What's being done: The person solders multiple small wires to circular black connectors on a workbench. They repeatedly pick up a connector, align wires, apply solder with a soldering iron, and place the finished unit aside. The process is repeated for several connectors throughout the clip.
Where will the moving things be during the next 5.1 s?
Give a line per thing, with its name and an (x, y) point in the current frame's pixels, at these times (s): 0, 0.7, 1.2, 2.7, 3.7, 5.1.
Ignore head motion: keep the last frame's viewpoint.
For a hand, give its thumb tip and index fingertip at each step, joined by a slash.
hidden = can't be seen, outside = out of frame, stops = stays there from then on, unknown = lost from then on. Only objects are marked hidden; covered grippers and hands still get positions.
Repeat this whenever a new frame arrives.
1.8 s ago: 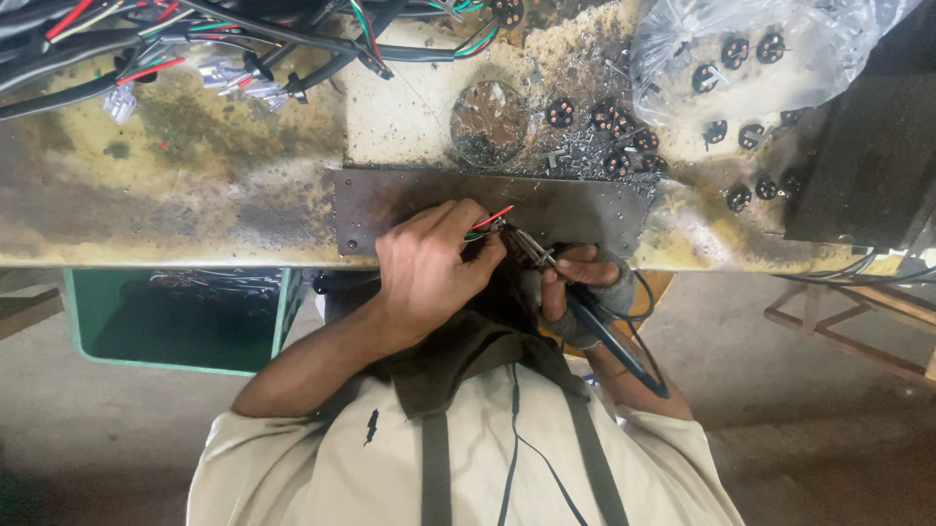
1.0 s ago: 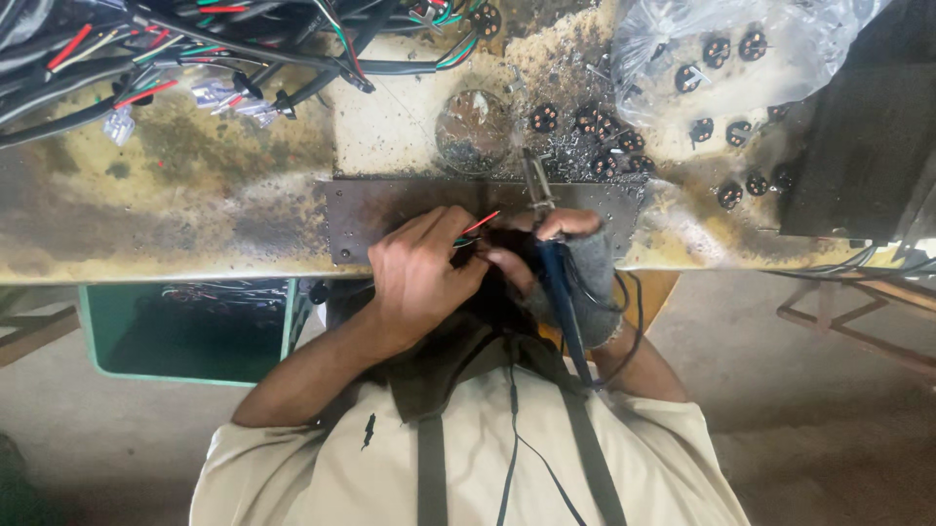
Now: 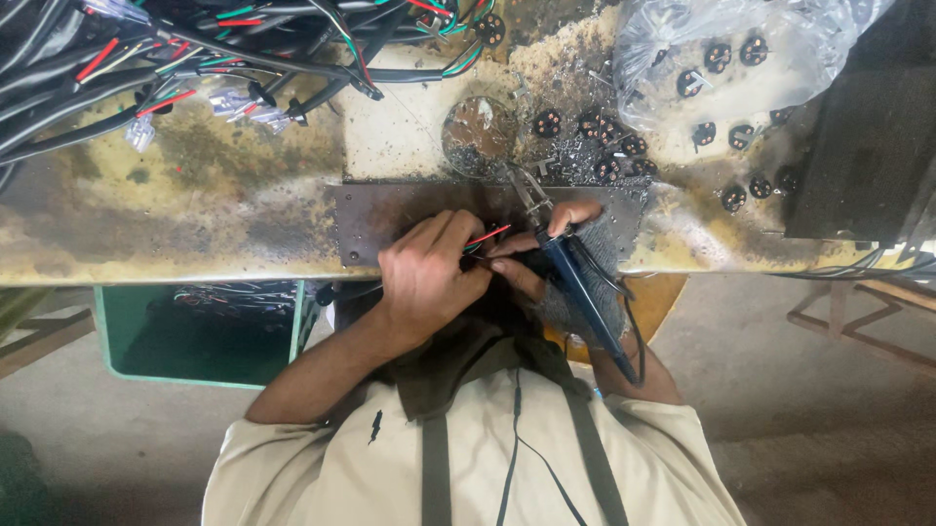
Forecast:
blue-handled soldering iron: (565, 266) (561, 271) (550, 262) (520, 275) (546, 323) (563, 325)
black cable with coloured wires: (471, 247) (466, 257) (472, 244) (440, 260) (459, 242) (468, 246)
round black connector: (490, 245) (489, 232) hidden (477, 229) stops
left hand: (482, 256)/(474, 233) (482, 251)/(478, 241) (478, 240)/(473, 232) (468, 264)/(468, 261) (475, 238)/(462, 237) (477, 242)/(467, 243)
right hand: (499, 264)/(507, 254) (495, 240)/(496, 245) (494, 232)/(495, 233) (480, 268)/(512, 242) (523, 295)/(535, 299) (538, 291)/(550, 293)

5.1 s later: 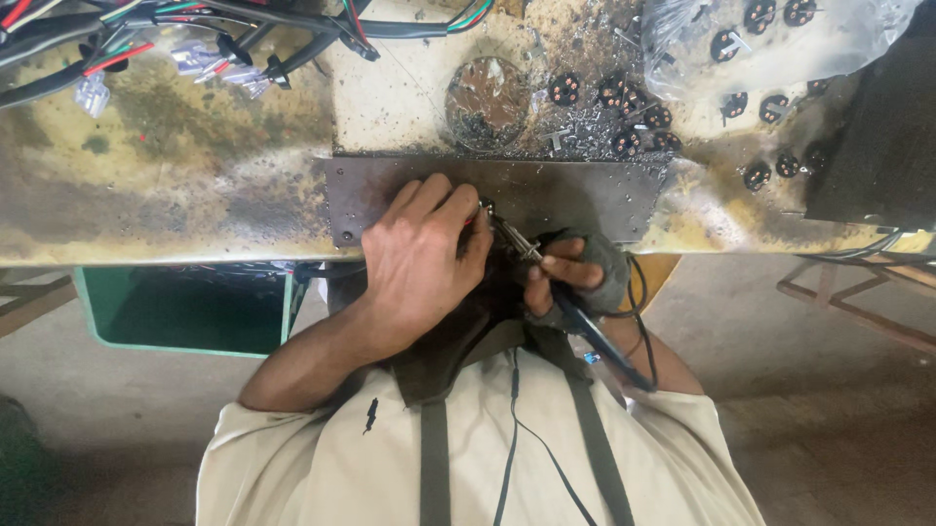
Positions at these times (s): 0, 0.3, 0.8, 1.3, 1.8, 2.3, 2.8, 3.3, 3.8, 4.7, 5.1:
blue-handled soldering iron: (567, 304) (581, 294) (641, 163) (578, 231) (633, 176) (557, 240) (552, 231) (542, 234) (555, 238) (582, 231) (573, 239)
black cable with coloured wires: (471, 222) (470, 223) (468, 223) hidden hidden hidden (422, 231) hidden hidden hidden hidden
round black connector: (611, 89) (611, 89) (609, 93) (596, 132) (582, 173) (509, 208) (504, 206) (493, 206) stops
black cable with coloured wires: hidden hidden hidden hidden hidden hidden hidden hidden hidden (472, 226) (441, 216)
left hand: (481, 218)/(470, 219) (479, 217)/(468, 218) (479, 215)/(466, 215) (481, 214)/(468, 210) (483, 207)/(470, 208) (479, 214)/(470, 206) (428, 227)/(408, 200) (10, 156)/outside unknown
right hand: (542, 268)/(555, 271) (546, 238)/(562, 233) (619, 123)/(630, 117) (585, 192)/(567, 172) (573, 183)/(626, 125) (502, 201)/(559, 182) (495, 203)/(551, 180) (479, 204)/(539, 185) (512, 206)/(547, 190) (513, 207)/(537, 184) (506, 214)/(540, 201)

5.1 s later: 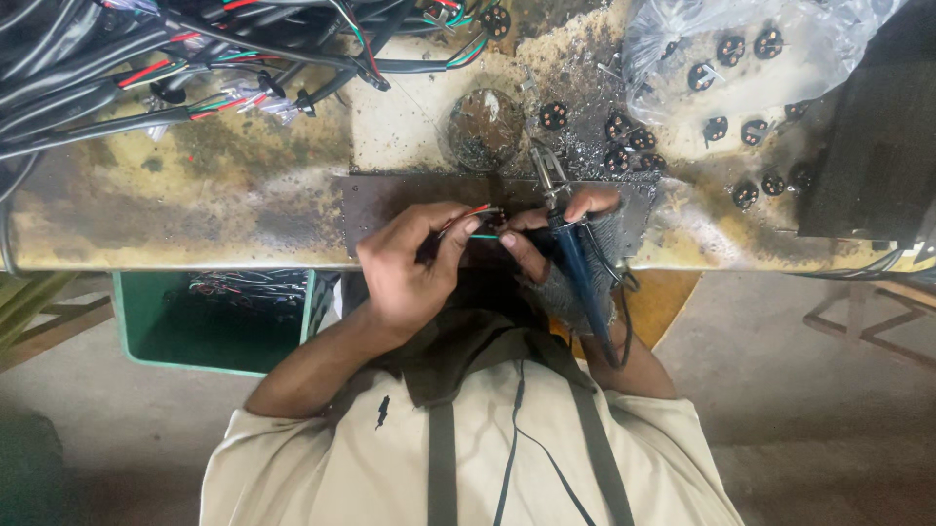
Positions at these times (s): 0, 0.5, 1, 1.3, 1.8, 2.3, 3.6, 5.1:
blue-handled soldering iron: (572, 256) (581, 246) (566, 254) (535, 267) (568, 272) (577, 303) (600, 310) (551, 300)
black cable with coloured wires: (446, 232) (455, 255) (436, 169) (452, 173) (462, 237) (465, 230) (472, 226) (473, 225)
left hand: (476, 223)/(467, 213) (489, 251)/(482, 238) (450, 170)/(444, 161) (466, 178)/(452, 176) (487, 233)/(477, 223) stops
right hand: (509, 233)/(539, 220) (513, 229)/(574, 202) (507, 225)/(538, 220) (492, 238)/(533, 220) (530, 246)/(569, 221) (556, 269)/(572, 270) (565, 275)/(580, 268) (530, 289)/(517, 276)

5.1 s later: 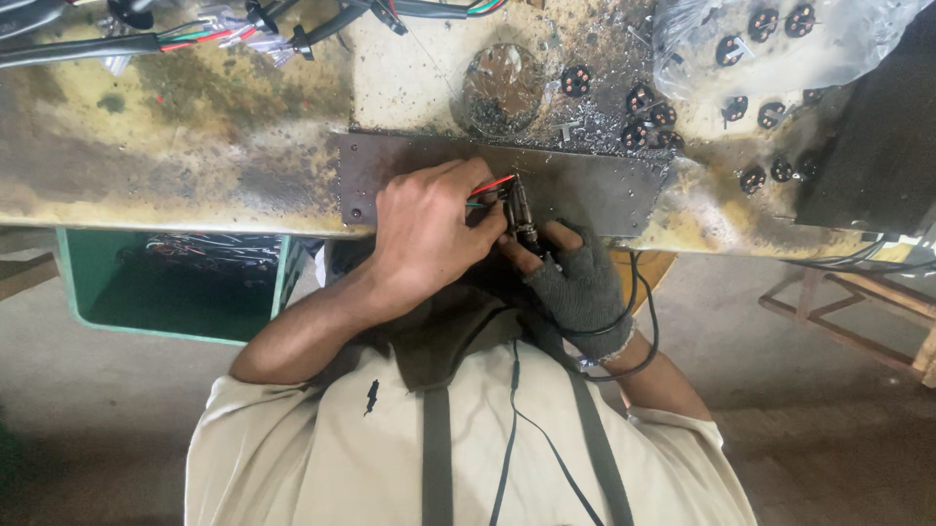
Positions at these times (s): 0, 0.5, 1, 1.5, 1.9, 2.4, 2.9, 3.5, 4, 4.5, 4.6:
blue-handled soldering iron: (548, 278) (564, 245) (570, 238) (578, 238) (573, 234) (531, 251) (541, 254) (544, 294) (555, 298) (565, 300) (570, 295)
round black connector: (505, 194) (500, 194) (505, 192) (506, 186) (499, 159) (495, 201) stops
black cable with coloured wires: (474, 196) (472, 197) (464, 202) (466, 219) (467, 147) (452, 208) (455, 215) stops
left hand: (495, 205)/(481, 190) (489, 210)/(474, 194) (491, 208)/(486, 186) (488, 208)/(487, 197) (464, 119)/(448, 127) (471, 193)/(458, 199) (474, 220)/(467, 214) (488, 206)/(471, 209) stops
right hand: (526, 265)/(515, 251) (501, 205)/(546, 193) (508, 192)/(518, 195) (509, 193)/(518, 194) (507, 196)/(522, 199) (482, 221)/(535, 209) (494, 223)/(534, 202) (528, 251)/(540, 259) (528, 255)/(547, 254) stops

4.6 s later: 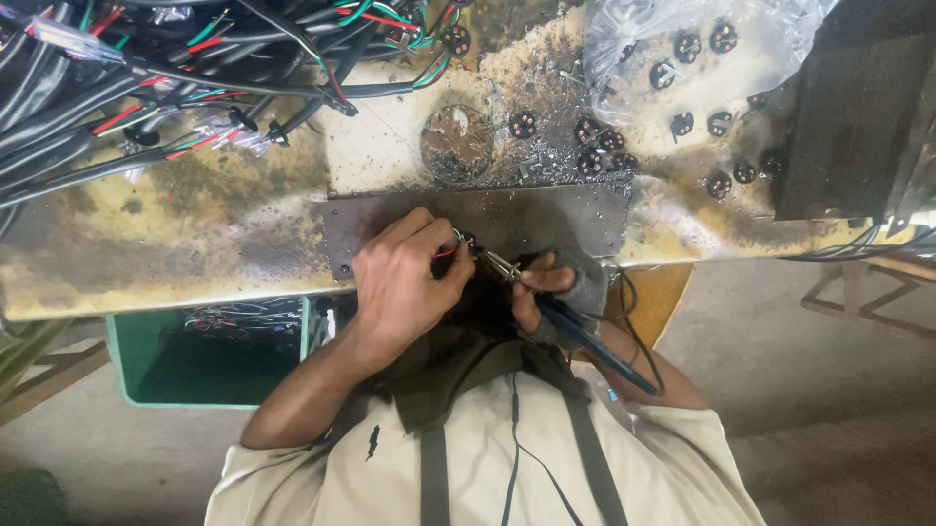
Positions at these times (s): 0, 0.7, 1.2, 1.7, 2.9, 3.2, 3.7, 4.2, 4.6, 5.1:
blue-handled soldering iron: (565, 319) (565, 315) (572, 305) (639, 211) (580, 248) (560, 253) (554, 261) (537, 282) (560, 251) (535, 298)
round black connector: (588, 131) (588, 131) (588, 131) (588, 131) hidden hidden hidden hidden hidden (552, 206)
right hand: (520, 279)/(534, 279) (533, 275)/(545, 278) (531, 269)/(539, 271) (592, 168)/(621, 160) (549, 199)/(575, 204) (559, 215)/(546, 196) (559, 235)/(532, 210) (533, 242)/(517, 228) (553, 212)/(544, 209) (529, 249)/(525, 230)

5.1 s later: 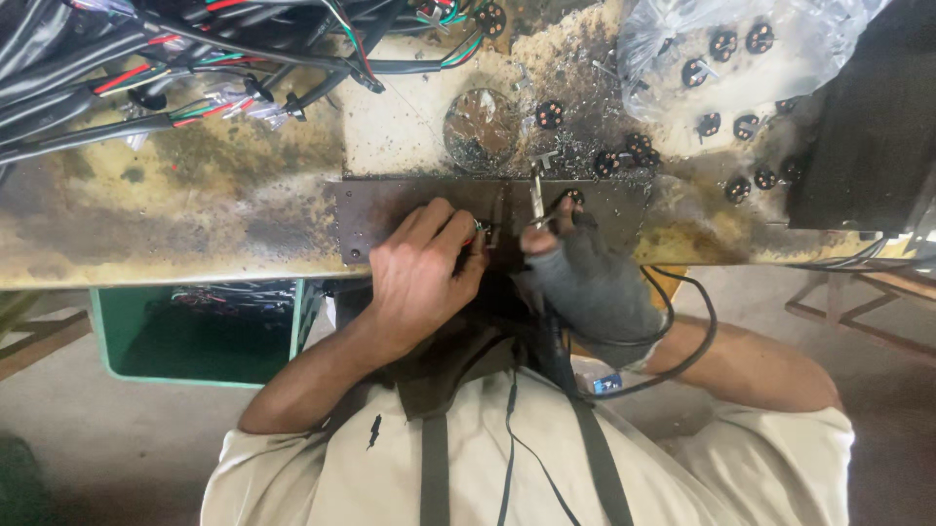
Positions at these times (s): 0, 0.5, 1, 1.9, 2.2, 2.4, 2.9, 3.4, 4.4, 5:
blue-handled soldering iron: (546, 292) (571, 259) (560, 259) (562, 254) (571, 256) (595, 250) (575, 252) (573, 247) (587, 255) (542, 264)
round black connector: (572, 200) (510, 229) (513, 226) (496, 215) stops
black cable with coloured wires: hidden hidden hidden hidden hidden (501, 249) (487, 245) (487, 244) (446, 192) (444, 152)
left hand: (478, 239)/(464, 240) (484, 239)/(472, 238) (474, 237)/(448, 206) (27, 190)/(17, 180) unknown
right hand: (542, 242)/(540, 223) (503, 236)/(565, 205) (504, 219)/(560, 205) (505, 214)/(561, 197) (527, 225)/(557, 207) (550, 226)/(586, 214) (513, 236)/(555, 211) (517, 231)/(567, 198) (516, 223)/(564, 213) (505, 241)/(536, 221)

